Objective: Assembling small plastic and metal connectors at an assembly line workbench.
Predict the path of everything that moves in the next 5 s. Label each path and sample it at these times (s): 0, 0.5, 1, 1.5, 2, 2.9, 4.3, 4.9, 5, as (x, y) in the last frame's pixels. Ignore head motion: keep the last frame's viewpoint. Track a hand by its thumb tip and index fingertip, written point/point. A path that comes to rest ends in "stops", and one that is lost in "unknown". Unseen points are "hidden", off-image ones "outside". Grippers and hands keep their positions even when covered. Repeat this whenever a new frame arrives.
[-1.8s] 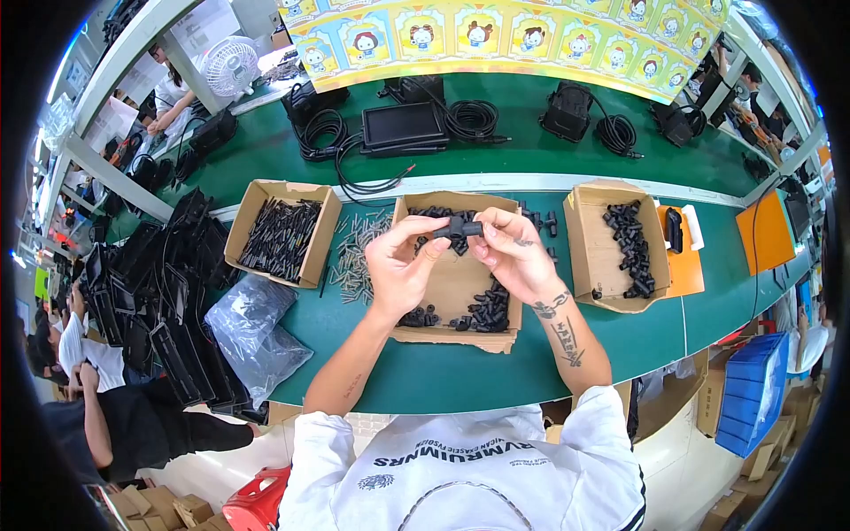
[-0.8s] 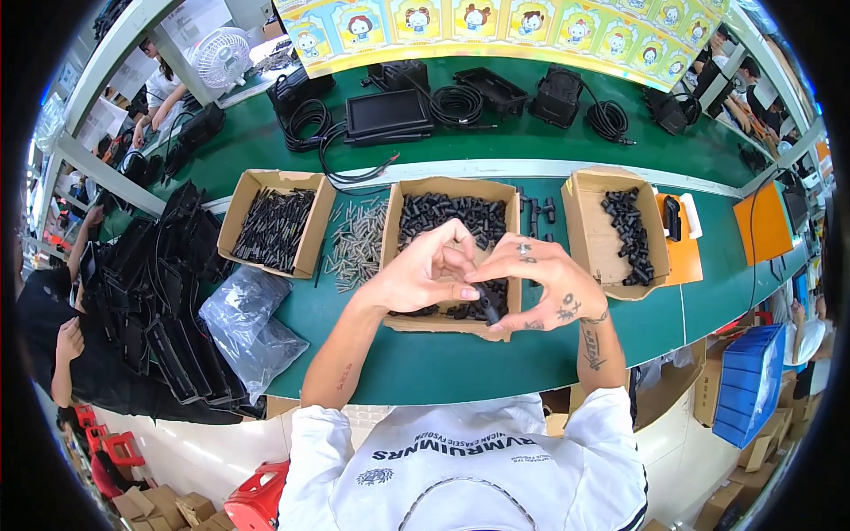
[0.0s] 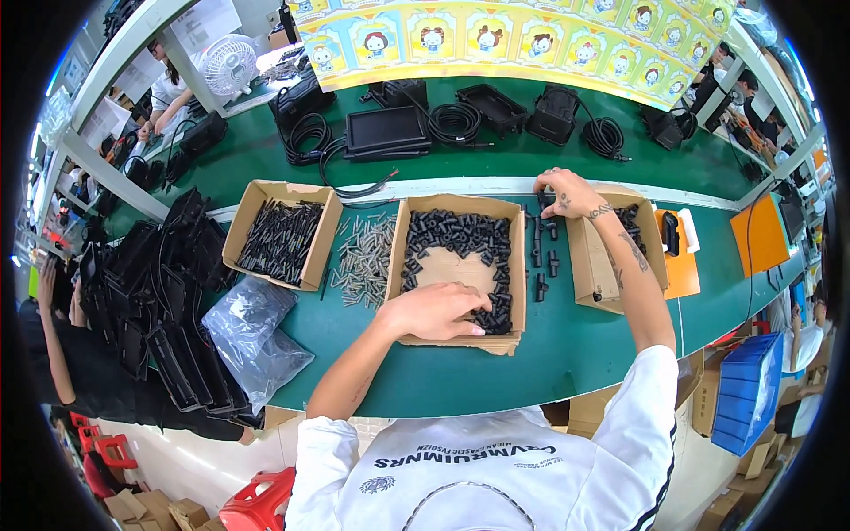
black HME plastic cover: (491, 108) (491, 108) (504, 103) (574, 377) (505, 383) (508, 379) (510, 379) (510, 385) (512, 388)
black plastic T-connector: (541, 287) (541, 287) (541, 287) (541, 287) (541, 287) (569, 371) (552, 380) (553, 386) (555, 388)
left hand: (482, 332)/(487, 307) (468, 333)/(482, 313) (472, 319)/(479, 312) (541, 404)/(563, 347) (489, 410)/(514, 364) (492, 405)/(515, 365) (491, 407)/(515, 366) (494, 408)/(514, 376) (496, 410)/(516, 379)
right hand: (546, 217)/(540, 191) (532, 141)/(522, 126) (515, 130)/(513, 110) (635, 386)/(614, 345) (559, 341)/(557, 330) (574, 389)/(575, 367) (559, 385)/(548, 375) (545, 406)/(551, 361) (549, 411)/(551, 367)

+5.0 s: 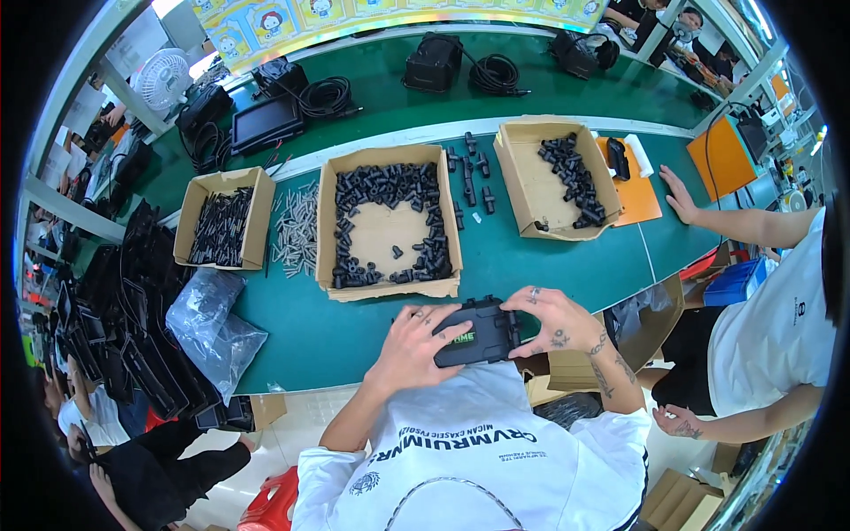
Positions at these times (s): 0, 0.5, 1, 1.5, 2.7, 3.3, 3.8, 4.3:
black HME plastic cover: (467, 335) (508, 275) (395, 63) hidden hidden hidden hidden hidden
black plastic T-connector: (513, 328) (572, 285) (444, 66) hidden hidden hidden hidden hidden
left hand: (457, 361)/(469, 324) (467, 306)/(478, 254) (441, 267)/(443, 234) (449, 282)/(452, 243) (434, 277)/(435, 240) (434, 267)/(439, 239) (423, 254)/(426, 242) (415, 245)/(411, 241)
right hand: (514, 355)/(506, 307) (564, 313)/(574, 257) (425, 75)/(456, 58) (353, 34)/(361, 14) (378, 62)/(386, 47) (479, 227)/(485, 225) (512, 239)/(517, 242) (502, 240)/(506, 243)

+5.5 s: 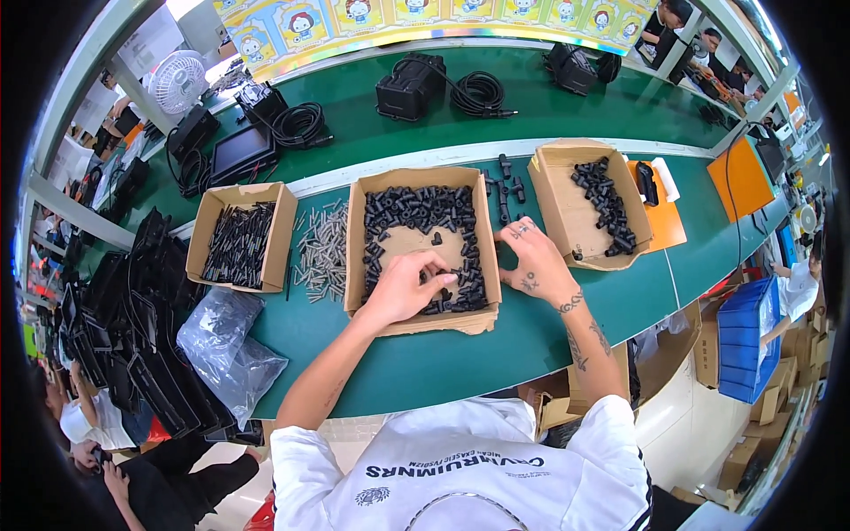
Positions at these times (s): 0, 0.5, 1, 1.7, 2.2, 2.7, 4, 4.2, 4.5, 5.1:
black plastic T-connector: (499, 252) (503, 268) stops
black plastic T-connector: hidden hidden hidden (593, 206) (497, 229) (449, 240) (402, 209) (392, 202) (413, 214) (415, 219)
left hand: (452, 275)/(446, 270) (441, 290)/(443, 281) (437, 307)/(438, 296) (444, 270)/(438, 256) (424, 248)/(427, 231) (433, 256)/(433, 236) (389, 219)/(387, 206) (379, 217)/(376, 201) (392, 225)/(386, 209) (400, 235)/(396, 221)
right hand: (499, 269)/(502, 242) (500, 285)/(504, 260) (497, 285)/(505, 257) (593, 216)/(598, 202) (503, 239)/(493, 209) (455, 253)/(451, 226) (423, 294)/(421, 288) (421, 239)/(418, 234) (448, 198)/(433, 206) (435, 200)/(433, 204)

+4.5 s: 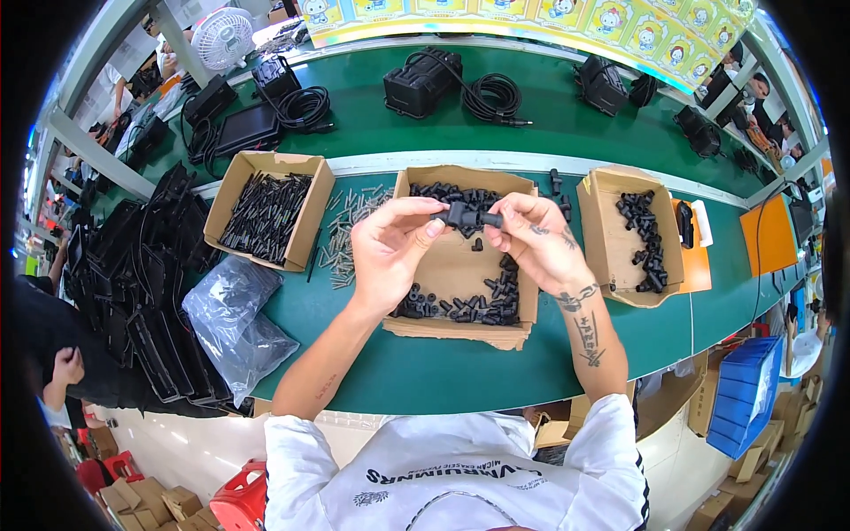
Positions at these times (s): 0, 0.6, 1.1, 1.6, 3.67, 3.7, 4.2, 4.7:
black plastic T-connector: (466, 218) (466, 223) (484, 237) (494, 282) (581, 247) stops
left hand: (441, 225)/(437, 206) (447, 236)/(446, 222) (450, 258)/(466, 250) (439, 236)/(465, 244) (450, 293)/(443, 277) (448, 300)/(440, 285) (448, 302)/(452, 293) (469, 268)/(470, 266)
right hand: (505, 207)/(487, 212) (489, 207)/(485, 210) (471, 275)/(493, 211) (489, 299)/(501, 252) (607, 234)/(608, 212) (618, 225)/(620, 202) (628, 233)/(629, 229) (629, 210)/(631, 189)

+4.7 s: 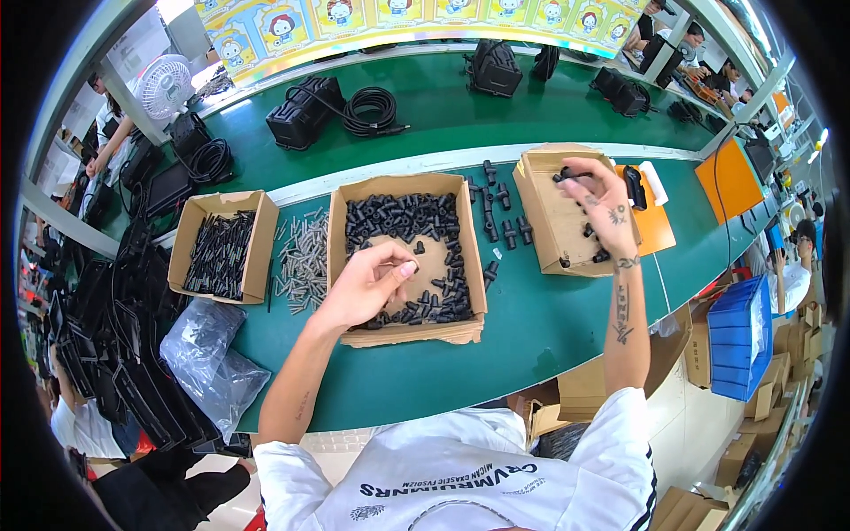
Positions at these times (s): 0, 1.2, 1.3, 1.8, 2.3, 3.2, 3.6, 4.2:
black plastic T-connector: (567, 174) (419, 252) (421, 250) (422, 247) (415, 238) (404, 228) (432, 252) (439, 264)
left hand: (414, 272)/(415, 270) (410, 255)/(396, 256) (410, 255)/(398, 245) (412, 255)/(406, 241) (406, 246)/(401, 238) (383, 238)/(388, 231) (399, 257)/(410, 257) (409, 262)/(421, 265)
right hand: (566, 185)/(564, 164) (416, 269)/(416, 245) (421, 266)/(419, 238) (431, 257)/(431, 243) (426, 253)/(427, 237) (444, 227)/(443, 206) (452, 255)/(453, 240) (462, 273)/(464, 259)

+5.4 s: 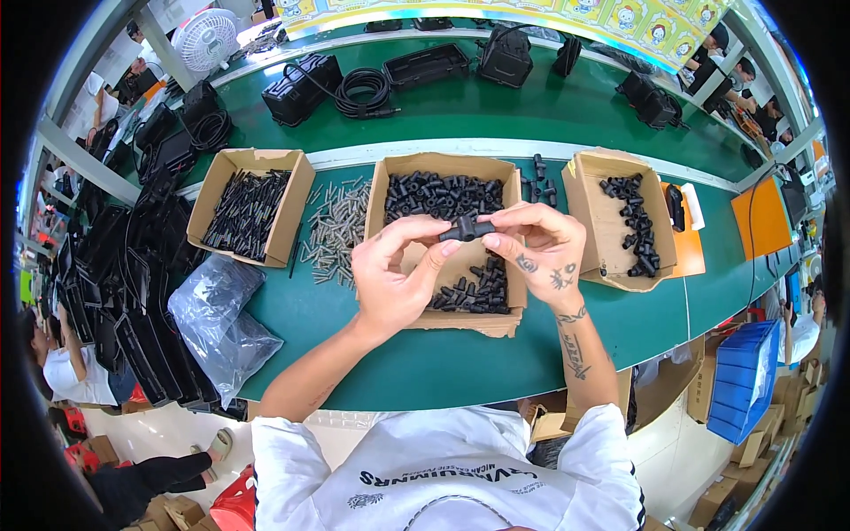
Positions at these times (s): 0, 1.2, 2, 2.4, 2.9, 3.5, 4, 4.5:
black plastic T-connector: (467, 228) (568, 299) (608, 378) (569, 366) stops
black HME plastic cover: (426, 66) (413, 70) (526, 369) (530, 357) stops
left hand: (452, 245)/(443, 224) (403, 91)/(405, 78) (494, 402)/(484, 348) (495, 401)/(512, 340) stops
right hand: (484, 241)/(490, 222) (551, 321)/(585, 279) (596, 402)/(620, 372) (575, 392)/(581, 367) (571, 388)/(574, 363) (570, 368)/(568, 360) (569, 369)/(572, 359) (572, 368)/(577, 357)

